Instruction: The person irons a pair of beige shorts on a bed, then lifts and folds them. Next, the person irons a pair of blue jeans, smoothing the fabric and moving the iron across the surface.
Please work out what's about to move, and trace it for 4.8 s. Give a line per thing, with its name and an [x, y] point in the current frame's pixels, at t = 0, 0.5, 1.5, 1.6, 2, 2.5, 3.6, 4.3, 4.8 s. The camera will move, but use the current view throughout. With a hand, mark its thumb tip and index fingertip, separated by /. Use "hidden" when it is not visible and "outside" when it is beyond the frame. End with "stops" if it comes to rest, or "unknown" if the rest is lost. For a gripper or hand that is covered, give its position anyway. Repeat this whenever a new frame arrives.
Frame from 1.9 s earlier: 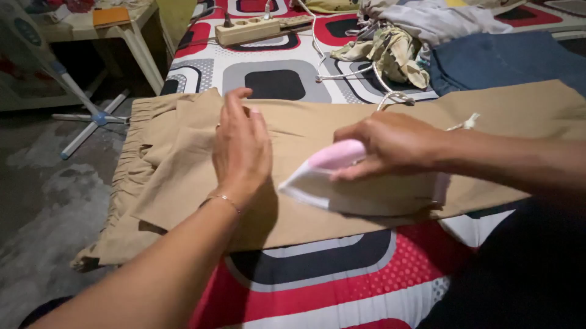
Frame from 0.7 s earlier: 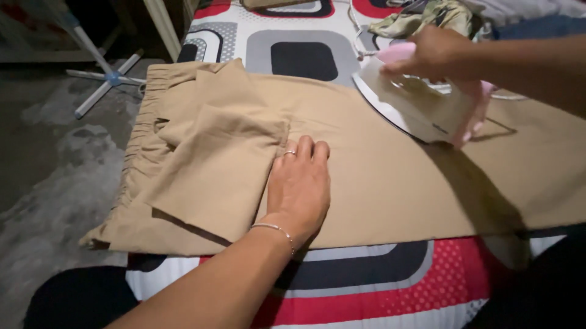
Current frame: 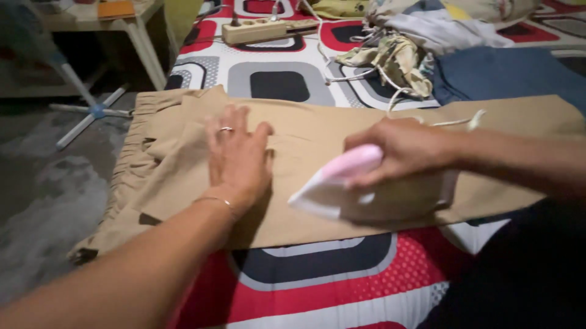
pink and white iron: [374, 190] [372, 187] [343, 161] [334, 184] [371, 159] [388, 163] [376, 114] [359, 182] [319, 203]
left hand: [272, 154]/[269, 132] [262, 165]/[261, 137] [249, 156]/[246, 135] [249, 155]/[246, 133] [250, 152]/[246, 131] [260, 152]/[250, 132] [251, 160]/[239, 143] [255, 152]/[241, 138] [250, 155]/[239, 135]
right hand: [353, 189]/[349, 168] [347, 183]/[343, 166] [313, 155]/[318, 139] [309, 184]/[307, 168] [338, 157]/[340, 136] [355, 158]/[357, 139] [344, 97]/[354, 85] [322, 176]/[329, 155] [290, 206]/[287, 180]

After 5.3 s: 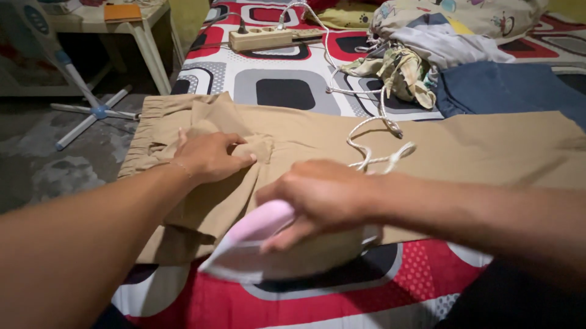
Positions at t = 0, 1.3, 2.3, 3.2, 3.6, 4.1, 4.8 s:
pink and white iron: [288, 245] [319, 88] stops
beige trousers: [302, 151] [270, 178] [307, 179] [327, 182] [351, 185] [357, 173] [411, 212]
left hand: [254, 160]/[243, 142] [219, 119]/[214, 135] [273, 140]/[270, 143] [328, 177]/[335, 170] [343, 138]/[338, 147] [428, 109]/[410, 112] [539, 125]/[509, 113]
right hand: [273, 256]/[266, 224] [295, 102]/[299, 80] [336, 121]/[319, 145] [345, 199]/[327, 145] [425, 142]/[418, 141] [476, 139]/[479, 136] outside/[582, 167]

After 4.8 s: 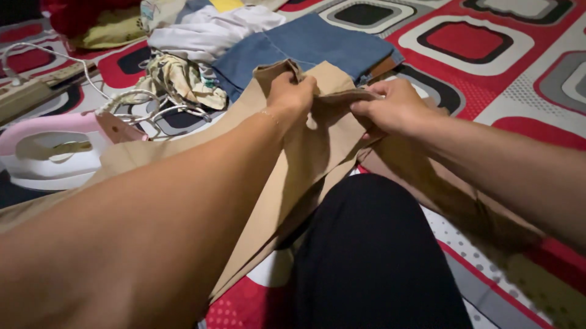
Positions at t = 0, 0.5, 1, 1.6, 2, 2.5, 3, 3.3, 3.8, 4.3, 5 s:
pink and white iron: [62, 151] [62, 151] [62, 151] [62, 151] [73, 143] [123, 86] [167, 177] [183, 168] [195, 159] [135, 166] [113, 222]
beige trousers: [252, 215] [186, 170] [152, 206] [130, 250] stops
left hand: [311, 80]/[292, 75] [328, 83]/[319, 87] [206, 137]/[204, 137] [63, 220]/[41, 204] [46, 214]/[36, 196] [27, 210]/outside [10, 202]/outside [3, 207]/outside [87, 209]/[82, 192] [26, 236]/[30, 221] outside
right hand: [353, 103]/[355, 105] [385, 111]/[394, 115] [364, 112]/[373, 91] [87, 145]/[67, 110] [74, 132]/[71, 111] [109, 84]/[131, 66] [129, 178]/[147, 148] [131, 166]/[164, 156] [150, 159]/[182, 149] [85, 171]/[113, 145] [60, 230]/[84, 199]

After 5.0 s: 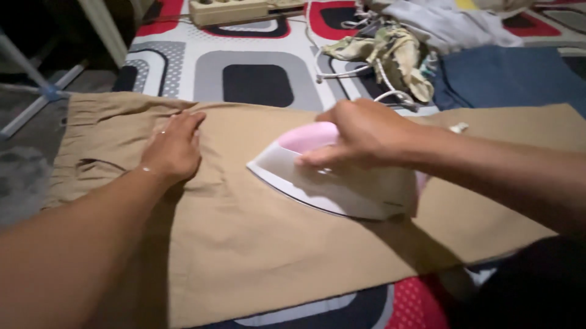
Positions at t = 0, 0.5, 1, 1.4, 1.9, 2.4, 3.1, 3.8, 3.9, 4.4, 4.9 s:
pink and white iron: [337, 178] [422, 182] [378, 218] [293, 227] [233, 222] [204, 209] [164, 241] [132, 289] [150, 290] [134, 319] [239, 221]
beige trousers: [302, 215] [302, 215] [302, 215] [302, 215] [290, 205] [286, 206] [277, 202] [261, 201] [258, 204] [257, 205] [273, 208]
left hand: [197, 134]/[201, 115] [283, 187]/[285, 158] [186, 185]/[165, 156] [102, 193]/[62, 179] [79, 180]/[60, 203] [39, 179]/[25, 185] [28, 197]/[22, 209] [28, 216]/[10, 218] [21, 214]/[4, 215] [16, 221]/[4, 223] outside
right hand: [310, 166]/[319, 143] [392, 177]/[385, 155] [330, 205]/[350, 175] [249, 220]/[271, 188] [171, 208]/[218, 188] [134, 191]/[195, 170] [81, 239]/[144, 200] [28, 311]/[104, 241] [54, 307]/[123, 242] outside/[102, 282] [176, 220]/[203, 177]

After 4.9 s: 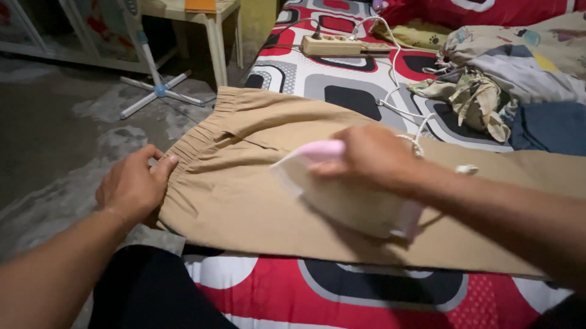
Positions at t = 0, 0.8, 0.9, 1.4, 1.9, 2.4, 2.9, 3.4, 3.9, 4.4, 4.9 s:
pink and white iron: [348, 192] [446, 171] [442, 174] [470, 184] [471, 225] [478, 222] [468, 183] [415, 134] [412, 124] [418, 122] [418, 122]
beige trousers: [366, 192] [390, 198] stops
left hand: [175, 160]/[163, 162] [339, 157]/[343, 143] [374, 172]/[372, 156] [377, 182]/[371, 159] [349, 199]/[353, 171] [338, 200]/[342, 172] [364, 184]/[359, 163] [345, 156]/[339, 141] [347, 157]/[341, 143] [360, 181]/[359, 168] [365, 188]/[365, 177]
right hand: [313, 177]/[326, 156] [412, 147]/[440, 147] [411, 152]/[429, 146] [443, 167]/[450, 163] [435, 220]/[441, 199] [439, 212]/[442, 188] [435, 164]/[442, 149] [396, 126]/[407, 113] [393, 152]/[405, 145] [394, 188]/[403, 171] [460, 221]/[478, 224]

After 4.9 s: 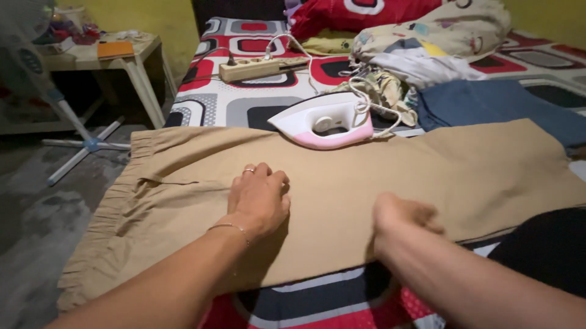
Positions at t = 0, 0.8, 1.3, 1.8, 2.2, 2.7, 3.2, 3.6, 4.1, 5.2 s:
beige trousers: [320, 201] [345, 199] [362, 109] [319, 156] [364, 199] [360, 190] [254, 188] [241, 174] [234, 111] [320, 24]
left hand: [285, 199]/[284, 188] [337, 175]/[328, 168] [339, 43]/[344, 84] [326, 77]/[323, 104] [369, 91]/[386, 112] [317, 98]/[332, 115] [197, 45]/[205, 56] [189, 16]/[197, 28] [245, 7]/[251, 18] outside
right hand: [371, 206]/[389, 204] [447, 139]/[437, 135] [520, 36]/[485, 40] unknown

